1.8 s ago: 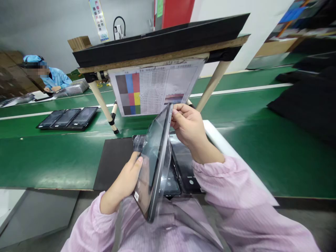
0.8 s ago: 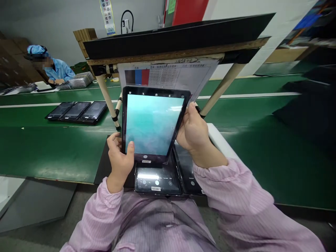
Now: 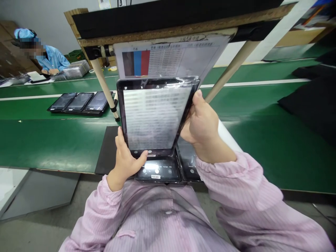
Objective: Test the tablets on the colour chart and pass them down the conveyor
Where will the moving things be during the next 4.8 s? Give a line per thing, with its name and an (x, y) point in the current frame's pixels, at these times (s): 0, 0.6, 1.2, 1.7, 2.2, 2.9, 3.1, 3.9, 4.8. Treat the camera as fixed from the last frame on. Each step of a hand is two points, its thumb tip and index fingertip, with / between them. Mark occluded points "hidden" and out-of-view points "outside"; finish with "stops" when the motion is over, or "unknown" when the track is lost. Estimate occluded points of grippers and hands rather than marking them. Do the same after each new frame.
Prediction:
black tablet in clear film: (155, 118) (152, 119) (152, 119) (148, 129) (134, 141) (131, 140) (119, 145) (111, 148) (111, 148)
black tablet in clear film: (159, 170) (159, 170) (159, 170) (159, 170) (159, 170) (159, 170) (159, 170) (159, 170) (160, 141)
left hand: (148, 151)/(121, 130) (147, 155)/(127, 141) (151, 156)/(122, 141) (117, 145)/(119, 134) (105, 148)/(108, 140) (104, 149)/(104, 142) (95, 145)/(96, 139) (114, 172)/(113, 181) (134, 147)/(144, 141)
right hand: (197, 87)/(177, 90) (198, 88)/(180, 90) (201, 87)/(180, 89) (197, 88)/(170, 98) (157, 127)/(160, 90) (160, 121)/(160, 94) (193, 101)/(189, 88) (215, 136)/(207, 140) (166, 116)/(162, 117)

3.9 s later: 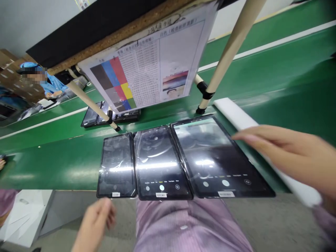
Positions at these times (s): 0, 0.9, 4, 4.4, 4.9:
black tablet in clear film: (160, 162) (155, 155) (151, 161) (139, 155) (140, 153)
left hand: (114, 195)/(116, 203) (126, 168)/(137, 159) (100, 198)/(101, 166) (151, 196)/(95, 176) (154, 197)/(96, 180)
right hand: (223, 141)/(215, 144) (161, 121)/(159, 121) (177, 177)/(179, 129) (200, 149)/(156, 145) (198, 148)/(164, 133)

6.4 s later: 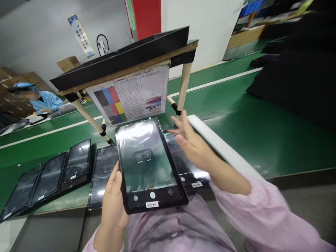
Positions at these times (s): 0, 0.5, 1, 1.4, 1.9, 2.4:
black tablet in clear film: (186, 165) (187, 158) (192, 154) (186, 154) (130, 144) (130, 143)
left hand: (121, 170)/(119, 161) (125, 169)/(124, 163) (125, 169)/(121, 162) (147, 183)/(142, 162) (136, 176)/(100, 161) (138, 176)/(98, 165)
right hand: (178, 135)/(183, 112) (195, 142)/(190, 136) (200, 141)/(193, 130) (190, 156)/(201, 125) (159, 131)/(143, 134) (158, 134)/(145, 138)

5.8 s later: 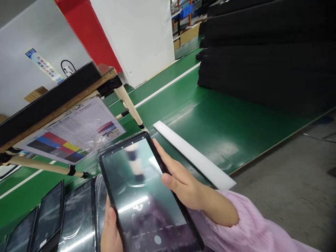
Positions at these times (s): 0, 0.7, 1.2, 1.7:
black tablet in clear film: (144, 200) (157, 180) stops
left hand: (110, 201)/(113, 184) (125, 218)/(120, 190) (102, 218)/(104, 202) (65, 235)/(69, 220)
right hand: (159, 176)/(154, 139) (158, 147)/(154, 138) (148, 185)/(137, 176) (142, 197)/(124, 185)

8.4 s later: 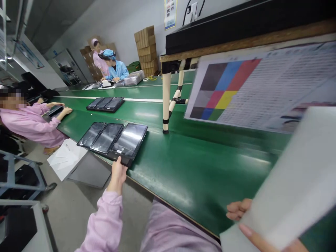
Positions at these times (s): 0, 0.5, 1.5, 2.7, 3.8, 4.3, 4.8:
black tablet in clear film: (107, 138) (112, 147) (112, 143) (109, 137) (109, 136) (109, 136) hidden
black tablet in clear film: (129, 141) (135, 157) (130, 156) (124, 148) (133, 141) stops
black foam tray: (118, 158) (122, 181) (113, 172) (110, 164) hidden hidden hidden
white foam strip: (291, 185) (162, 149) (162, 145) (184, 168) hidden (274, 205) (274, 205)
black tray of three tablets: (106, 104) (106, 104) (106, 104) (106, 104) (106, 104) (134, 96) (126, 103)
left hand: (119, 154)/(121, 153) (123, 177)/(122, 175) (116, 173)/(118, 169) (106, 156)/(107, 156) (143, 116)/(142, 117) (138, 102)/(139, 104) (119, 109)/(120, 111)
right hand: (234, 218)/(238, 204) (154, 153)/(159, 153) (153, 158)/(156, 155) (185, 174)/(170, 169) unknown

